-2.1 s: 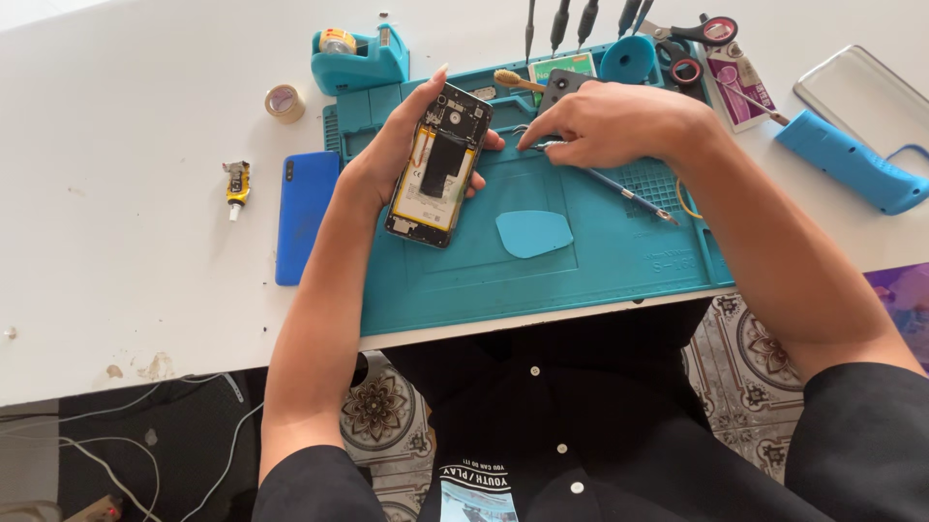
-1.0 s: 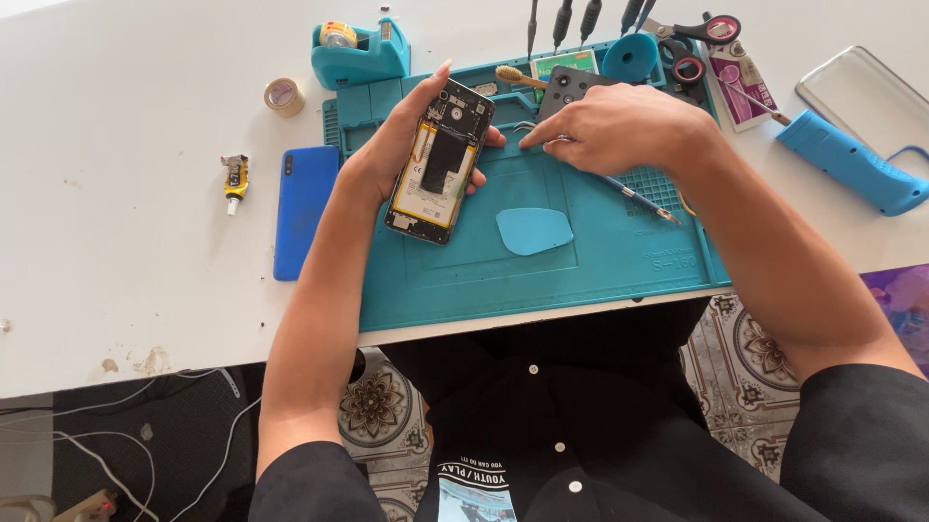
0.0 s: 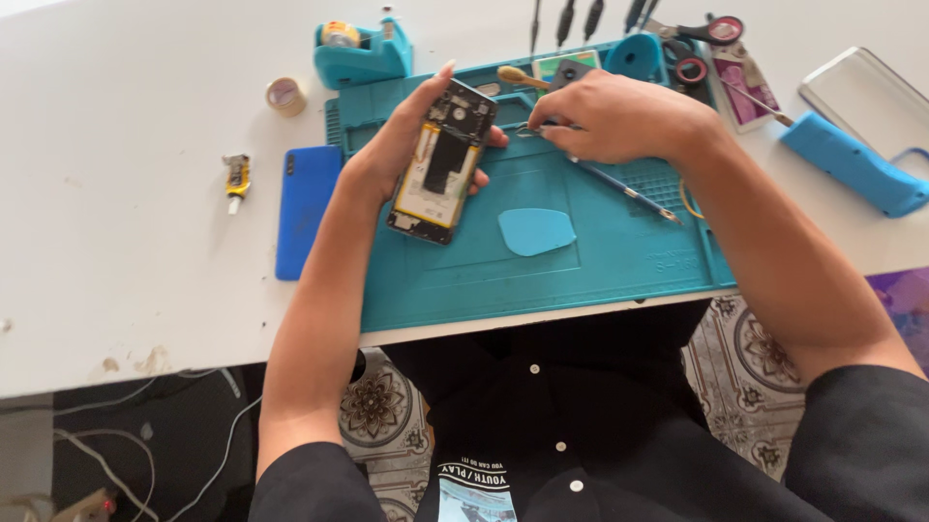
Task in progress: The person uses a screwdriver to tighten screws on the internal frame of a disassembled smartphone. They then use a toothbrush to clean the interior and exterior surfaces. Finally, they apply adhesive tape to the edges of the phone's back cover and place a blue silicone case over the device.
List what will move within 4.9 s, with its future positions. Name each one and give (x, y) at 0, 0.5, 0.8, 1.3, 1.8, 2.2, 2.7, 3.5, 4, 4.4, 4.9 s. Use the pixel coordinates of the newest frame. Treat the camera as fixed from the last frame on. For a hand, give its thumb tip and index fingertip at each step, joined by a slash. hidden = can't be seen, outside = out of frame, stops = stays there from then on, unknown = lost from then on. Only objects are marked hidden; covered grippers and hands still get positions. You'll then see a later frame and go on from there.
disassembled smartphone with exposed battery: (441, 161) (447, 175) (448, 177) (448, 173) (448, 171) (441, 154) (425, 131) stops
black precision screwdriver: hidden hidden hidden (563, 143) (549, 137) (547, 137) (493, 184) stops
left hand: (444, 67)/(496, 120) (449, 90)/(498, 144) (448, 93)/(496, 142) (450, 87)/(494, 139) (451, 85)/(497, 135) (410, 69)/(489, 107) (368, 60)/(457, 73) stops
right hand: (554, 135)/(538, 125) (560, 148)/(533, 148) (562, 164)/(530, 153) (576, 157)/(564, 133) (544, 152)/(537, 135) (525, 155)/(515, 140) (486, 201)/(468, 185) stops

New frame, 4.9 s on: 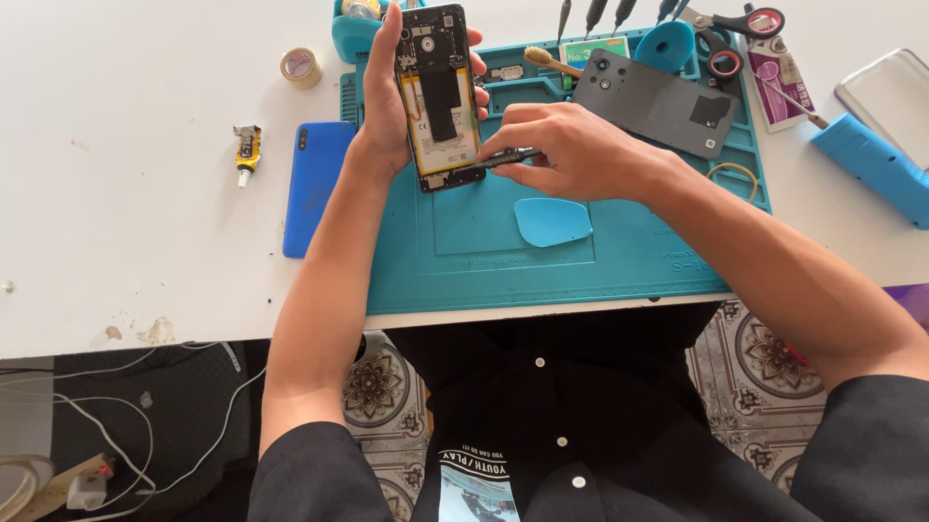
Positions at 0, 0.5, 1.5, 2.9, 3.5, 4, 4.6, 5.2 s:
disassembled smartphone with exposed battery: (438, 99) (437, 99) (415, 98) (413, 101) (410, 104) (423, 113) stops
left hand: (384, 16)/(476, 37) (377, 19)/(470, 33) (312, 59)/(419, 38) (308, 61)/(416, 41) (306, 55)/(418, 44) (316, 53)/(434, 50) (322, 59)/(440, 53) (335, 51)/(445, 55)
right hand: (500, 177)/(480, 159) (503, 179)/(482, 155) (502, 171)/(482, 144) (503, 174)/(483, 146) (508, 158)/(494, 135) (508, 171)/(500, 156) (504, 179)/(494, 161) (501, 183)/(494, 168)

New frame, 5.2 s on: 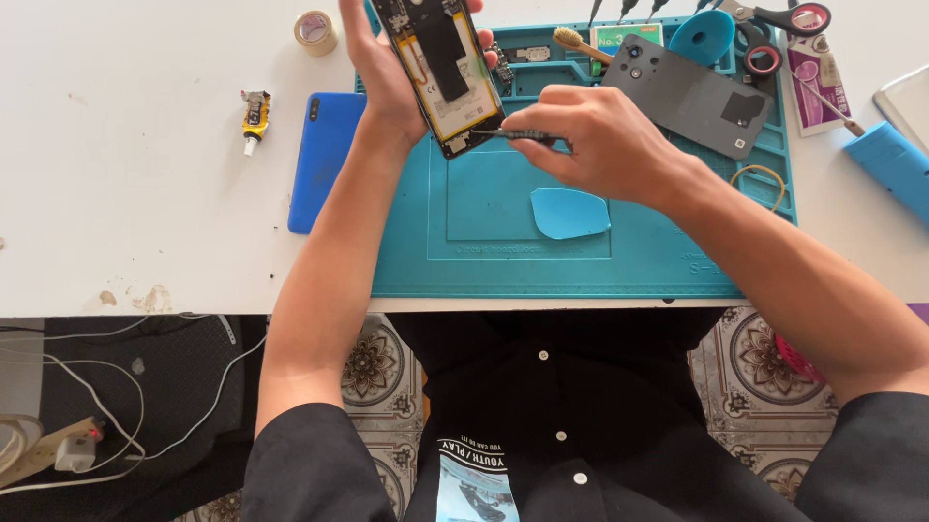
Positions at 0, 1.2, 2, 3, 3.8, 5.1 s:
black precision screwdriver: (524, 135) (518, 138) (517, 137) (503, 144) (542, 125) (527, 140)
left hand: outside outside/(471, 17) outside/(470, 10) outside/(470, 7) outside/(469, 17) outside/(474, 18)
right hand: (515, 149)/(508, 131) (517, 156)/(522, 131) (514, 156)/(522, 130) (517, 159)/(518, 131) (532, 141)/(535, 115) (518, 158)/(519, 131)

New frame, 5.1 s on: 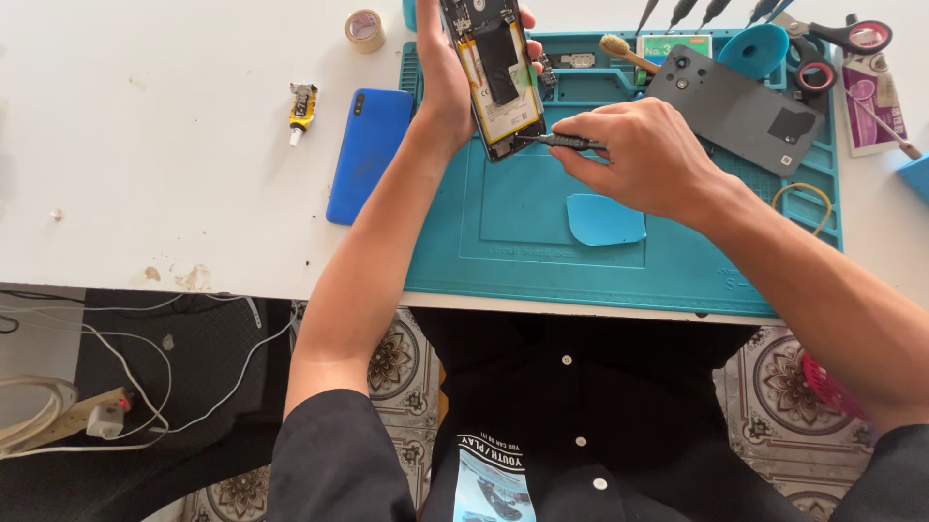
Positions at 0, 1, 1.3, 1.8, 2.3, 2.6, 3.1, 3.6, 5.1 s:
right hand: (556, 159)/(559, 131) (557, 156)/(555, 128) (559, 157)/(556, 134) (559, 168)/(577, 142) (555, 164)/(576, 139) (553, 168)/(573, 139) (553, 165)/(580, 146) (556, 163)/(582, 139) (563, 157)/(572, 133)

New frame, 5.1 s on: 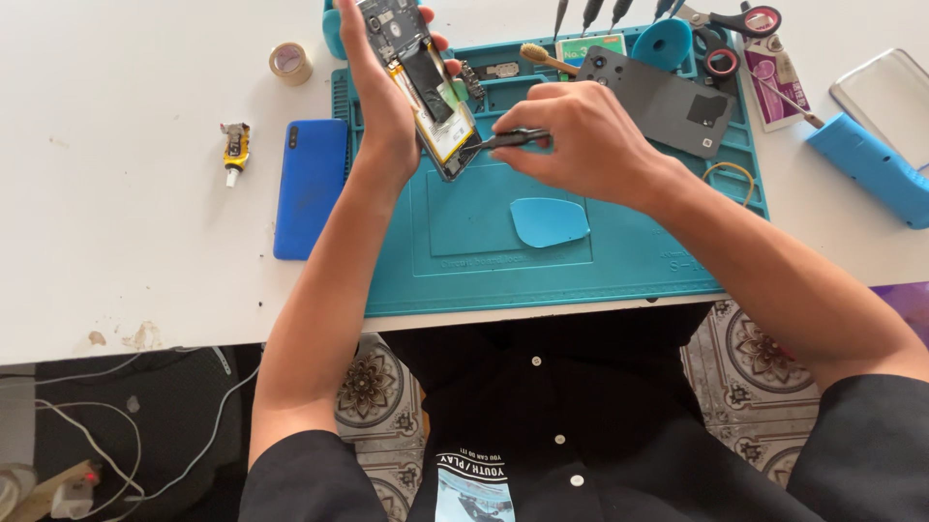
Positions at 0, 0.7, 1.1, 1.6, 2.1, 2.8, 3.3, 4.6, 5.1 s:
black precision screwdriver: (511, 139) (561, 132) (595, 88) (585, 94) (527, 126) stops
left hand: (333, 4)/(425, 20) (317, 12)/(413, 28) (316, 11)/(413, 28) (321, 8)/(422, 21) (327, 12)/(440, 11) (331, 13)/(442, 14) (332, 13)/(443, 16) stops
right hand: (497, 159)/(502, 135) (555, 146)/(552, 125) (597, 101)/(592, 84) (581, 101)/(582, 90) (517, 127)/(524, 127) (512, 132)/(517, 129) (516, 132)/(523, 127) (514, 141)/(529, 134) (513, 137)/(530, 131)

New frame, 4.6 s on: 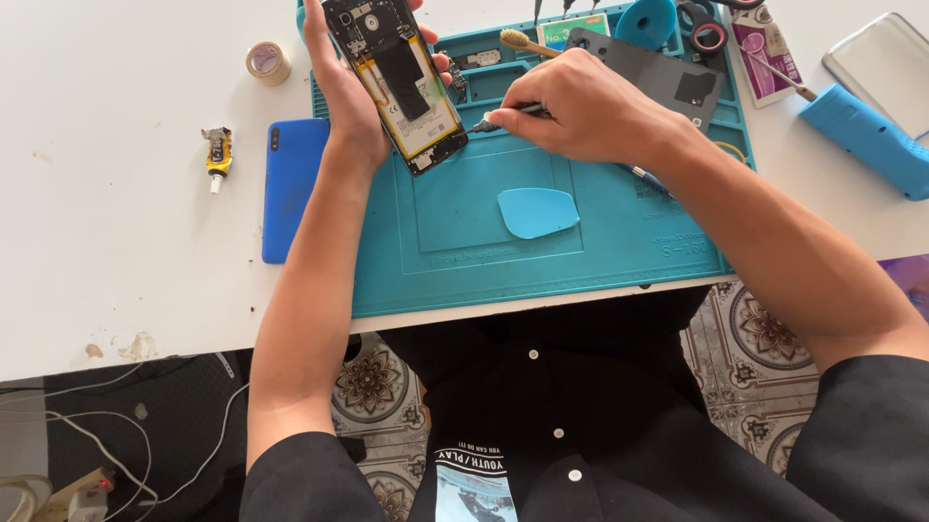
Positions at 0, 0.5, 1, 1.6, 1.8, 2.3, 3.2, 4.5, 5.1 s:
disassembled smartphone with exposed battery: (395, 81) (393, 80) (395, 85) (414, 92) (416, 91) (400, 86) (390, 73) (393, 71) (398, 72)
black precision screwdriver: (508, 117) (507, 115) (505, 126) (508, 129) (509, 125) (505, 124) (504, 116) (563, 77) (516, 115)
left hand: (300, 4)/(413, 3) (299, 6)/(411, 2) (303, 9)/(409, 9) (330, 21)/(431, 24) (334, 23)/(431, 30) (309, 2)/(409, 10) (299, 5)/(402, 5) outside/(402, 3) outside
right hand: (496, 125)/(513, 118) (495, 121)/(514, 114) (486, 135)/(499, 117) (495, 135)/(520, 119) (502, 135)/(522, 116) (494, 141)/(509, 113) (490, 142)/(495, 97) (558, 93)/(567, 60) (496, 136)/(505, 118)

